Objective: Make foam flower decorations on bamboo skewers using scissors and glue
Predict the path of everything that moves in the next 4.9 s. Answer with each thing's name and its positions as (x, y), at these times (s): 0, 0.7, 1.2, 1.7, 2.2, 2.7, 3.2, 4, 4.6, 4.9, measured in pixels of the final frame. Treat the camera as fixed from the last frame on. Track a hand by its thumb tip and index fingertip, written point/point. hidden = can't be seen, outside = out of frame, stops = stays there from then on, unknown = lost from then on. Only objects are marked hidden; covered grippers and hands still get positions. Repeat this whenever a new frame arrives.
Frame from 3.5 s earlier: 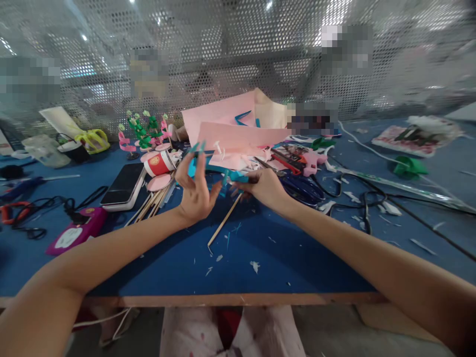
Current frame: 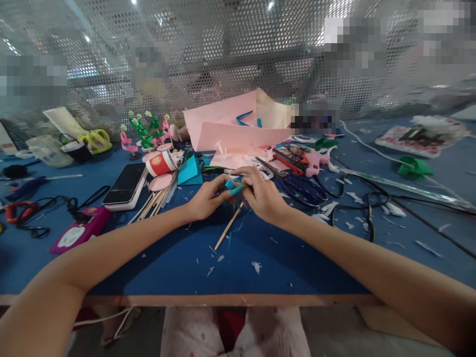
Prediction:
left hand: (235, 191)/(236, 189) (235, 193)/(237, 186) (232, 190)/(234, 172) (231, 191)/(238, 175) (231, 192)/(235, 175) (234, 193)/(234, 180) (231, 186)/(237, 173) (235, 192)/(235, 178) (237, 200)/(234, 182) (234, 195)/(230, 178)
right hand: (242, 186)/(232, 176) (242, 184)/(234, 173) (242, 183)/(234, 167) (241, 184)/(230, 170) (239, 179)/(236, 167) (236, 181)/(235, 169) (236, 181)/(239, 167) (231, 182)/(240, 170) (228, 185)/(240, 174) (230, 180)/(240, 172)

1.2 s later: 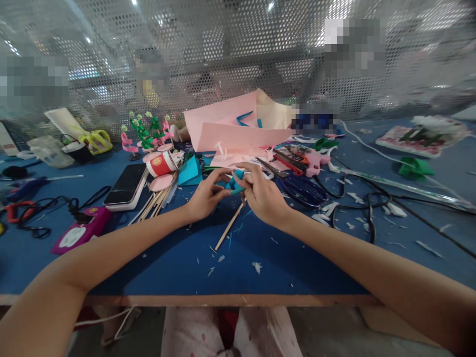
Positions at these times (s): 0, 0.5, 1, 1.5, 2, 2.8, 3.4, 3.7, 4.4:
left hand: (232, 191)/(235, 172) (231, 191)/(238, 175) (231, 192)/(235, 176) (234, 193)/(234, 181) (232, 187)/(237, 173) (235, 193)/(235, 179) (237, 201)/(234, 182) (234, 195)/(230, 178) (235, 195)/(230, 179)
right hand: (243, 184)/(234, 168) (241, 184)/(230, 171) (240, 180)/(236, 167) (236, 182)/(235, 169) (236, 181)/(240, 167) (231, 182)/(240, 171) (229, 186)/(240, 175) (231, 181)/(240, 173) (230, 180)/(243, 188)

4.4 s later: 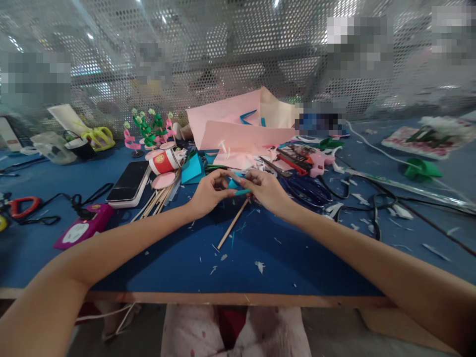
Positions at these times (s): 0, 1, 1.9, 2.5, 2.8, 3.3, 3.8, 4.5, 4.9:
left hand: (239, 193)/(234, 178) (245, 192)/(236, 196) (236, 180)/(238, 183) (240, 186)/(238, 189) (240, 187)/(239, 189) (243, 185)/(241, 183) (241, 176)/(240, 184) (244, 183)/(239, 186) (240, 176)/(237, 187)
right hand: (234, 178)/(247, 187) (245, 184)/(251, 193) (241, 172)/(245, 190) (240, 180)/(245, 196) (239, 182)/(243, 194) (239, 179)/(244, 192) (241, 172)/(246, 194) (238, 179)/(242, 196) (239, 176)/(244, 196)

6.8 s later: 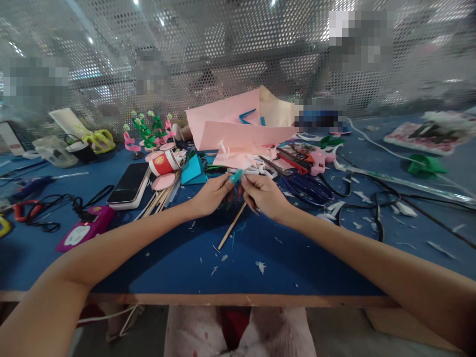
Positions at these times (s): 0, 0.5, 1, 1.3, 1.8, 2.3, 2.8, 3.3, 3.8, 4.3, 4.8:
left hand: (237, 178)/(234, 192) (235, 186)/(235, 188) (235, 187)/(234, 192) (237, 187)/(233, 191) (236, 186)/(232, 189) (238, 185)/(232, 191) (236, 185)/(235, 184) (236, 184)/(230, 185) (234, 182)/(233, 193) (239, 186)/(234, 187) (234, 180)/(233, 180)

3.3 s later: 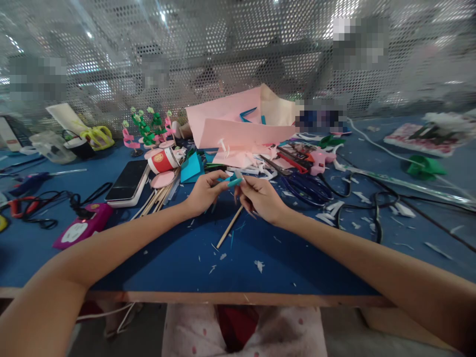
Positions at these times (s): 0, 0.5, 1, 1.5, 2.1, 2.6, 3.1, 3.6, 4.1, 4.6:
left hand: (235, 183)/(229, 183) (233, 181)/(233, 192) (238, 184)/(233, 185) (234, 178)/(233, 178) (234, 171)/(232, 188) (236, 170)/(233, 185) (237, 173)/(236, 186) (242, 178)/(236, 181) (240, 181)/(244, 183) (238, 179)/(241, 188)
right hand: (237, 179)/(239, 196) (238, 178)/(240, 195) (241, 176)/(244, 194) (238, 173)/(243, 194) (239, 173)/(241, 195) (243, 172)/(243, 191) (247, 170)/(244, 188) (244, 170)/(250, 191) (243, 173)/(248, 190) (242, 174)/(252, 190)

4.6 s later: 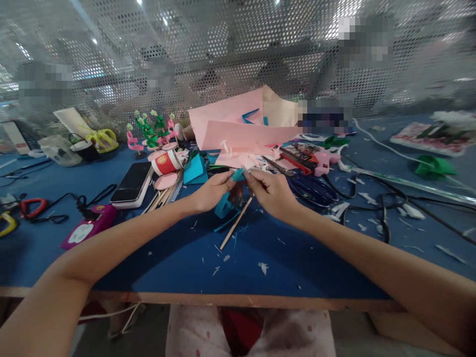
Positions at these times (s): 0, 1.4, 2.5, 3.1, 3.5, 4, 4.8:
blue paper strip: (232, 188) (235, 185) (234, 182) (230, 194) (230, 197) stops
left hand: (241, 180)/(244, 189) (240, 179)/(238, 188) (241, 179)/(242, 181) (239, 175)/(238, 188) (240, 177)/(241, 187) (239, 177)/(236, 190) (241, 175)/(233, 186)
right hand: (245, 175)/(255, 192) (245, 171)/(246, 194) (244, 177)/(244, 196) (244, 174)/(250, 197) (244, 173)/(251, 196) (241, 175)/(243, 198) (239, 177)/(243, 200)

